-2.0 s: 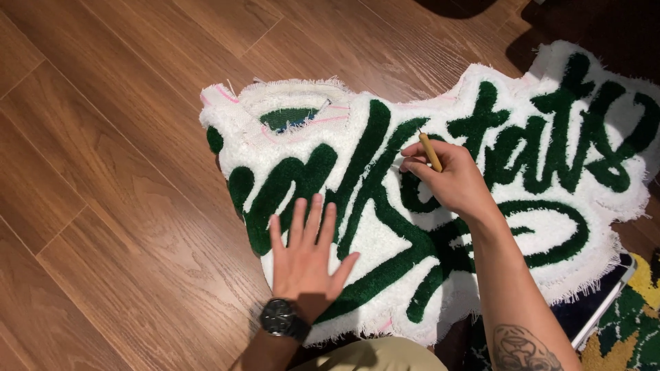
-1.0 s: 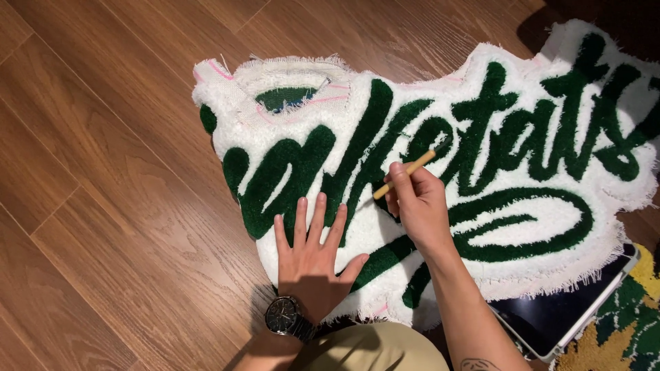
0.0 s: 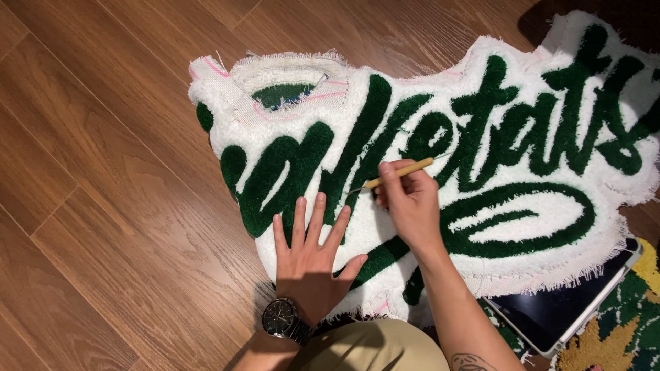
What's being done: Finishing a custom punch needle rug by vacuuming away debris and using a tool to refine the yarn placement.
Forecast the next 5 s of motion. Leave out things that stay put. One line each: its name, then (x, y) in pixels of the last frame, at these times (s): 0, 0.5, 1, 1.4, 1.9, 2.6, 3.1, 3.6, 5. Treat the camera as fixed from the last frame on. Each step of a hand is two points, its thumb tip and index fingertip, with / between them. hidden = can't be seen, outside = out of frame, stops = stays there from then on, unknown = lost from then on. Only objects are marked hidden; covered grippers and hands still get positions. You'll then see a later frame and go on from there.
white rug with green lettering: (371, 170) (371, 170) (371, 170) (382, 195) (392, 240) (225, 213) (209, 279) (235, 226) (204, 251)
wooden-handled needle tool: (395, 174) (615, 208) (601, 231) (615, 242) outside outside outside (312, 250) (366, 183)
left hand: (363, 256)/(345, 207) (320, 251)/(286, 203) (306, 289)/(267, 237) (275, 329)/(225, 280) (256, 342)/(202, 297) outside outside outside outside
right hand: (386, 166)/(381, 172) (586, 200)/(585, 205) (583, 231)/(569, 247) (594, 239)/(586, 247) outside outside outside (309, 260)/(332, 262) (355, 194)/(371, 194)

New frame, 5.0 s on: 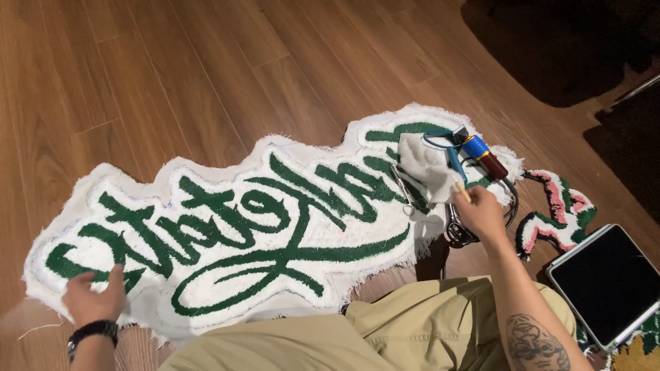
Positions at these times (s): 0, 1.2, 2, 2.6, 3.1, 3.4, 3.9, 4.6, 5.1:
wooden-handled needle tool: (463, 193) (456, 163) (343, 224) (351, 244) (362, 261) (380, 218) (390, 228) (447, 207) (416, 211)
off-white cloth: (425, 167) (423, 185) (326, 181) (332, 199) (344, 214) (345, 222) (352, 225) (415, 222) (375, 262)
left hand: (119, 270)/(95, 280) (311, 256)/(284, 216) (290, 225)/(275, 217) (306, 223)/(296, 204) (318, 239)/(314, 222) (308, 224)/(298, 209) (312, 228)/(305, 215) (392, 259)/(395, 246) (346, 319)/(330, 280)
right hand: (455, 195)/(461, 204) (432, 171)/(438, 168) (350, 224)/(328, 201) (363, 243)/(346, 225) (370, 259)/(358, 244) (378, 230)/(386, 214) (386, 239)/(393, 229) (438, 220)/(436, 214) (418, 221)/(411, 220)

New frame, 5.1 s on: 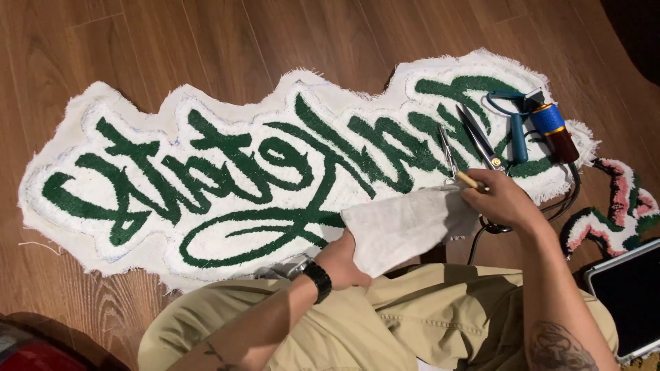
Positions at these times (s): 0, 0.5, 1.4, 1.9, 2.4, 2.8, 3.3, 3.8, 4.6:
wooden-handled needle tool: (468, 180) (446, 165) (410, 179) (379, 195) (376, 197) stops
off-white cloth: (407, 227) (396, 219) (397, 213) stops
left hand: (369, 281)/(356, 238) (349, 213)/(339, 199) (358, 206)/(355, 203) (365, 201)/(365, 194) (368, 207)/(366, 197) (368, 208)/(366, 196) (367, 209)/(363, 194) stops
right hand: (468, 193)/(459, 189) (442, 177)/(447, 163) (408, 176)/(393, 186) (382, 186)/(379, 202) (382, 193)/(379, 210) (380, 191)/(379, 209) (377, 192)/(375, 210) stops

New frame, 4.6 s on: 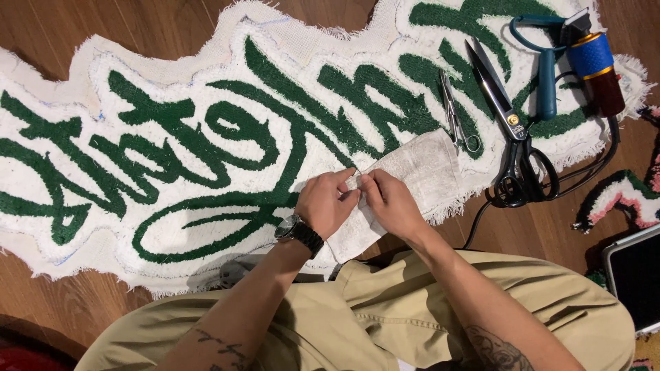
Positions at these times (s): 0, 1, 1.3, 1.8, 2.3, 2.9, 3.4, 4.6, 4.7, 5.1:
left hand: (356, 195)/(350, 173) (348, 177)/(348, 164) (351, 182)/(347, 171) (351, 180)/(343, 180) (351, 180)/(343, 179) (351, 180)/(352, 169) (351, 172)/(346, 174) (345, 177)/(343, 168) stops
right hand: (363, 176)/(365, 195) (373, 184)/(369, 206) (372, 185)/(370, 207) (370, 180)/(369, 205) (368, 181)/(370, 205) (368, 183)/(372, 207) (371, 183)/(374, 207) (366, 181)/(368, 203) stops

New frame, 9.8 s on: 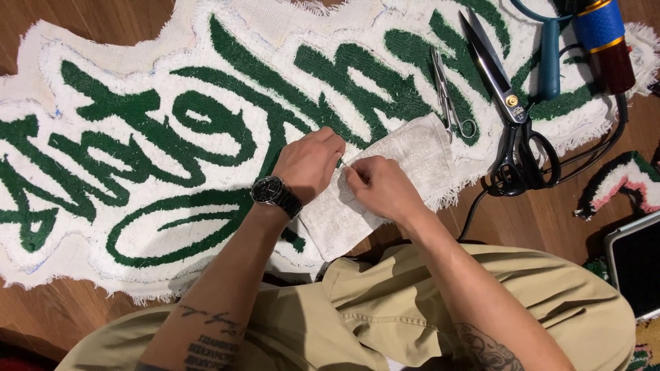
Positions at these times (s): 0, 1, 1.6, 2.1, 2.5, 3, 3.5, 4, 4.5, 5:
left hand: (336, 153)/(335, 155) (320, 164)/(318, 161) (324, 163)/(324, 159) (325, 160)/(327, 165) (326, 162)/(332, 158) stops

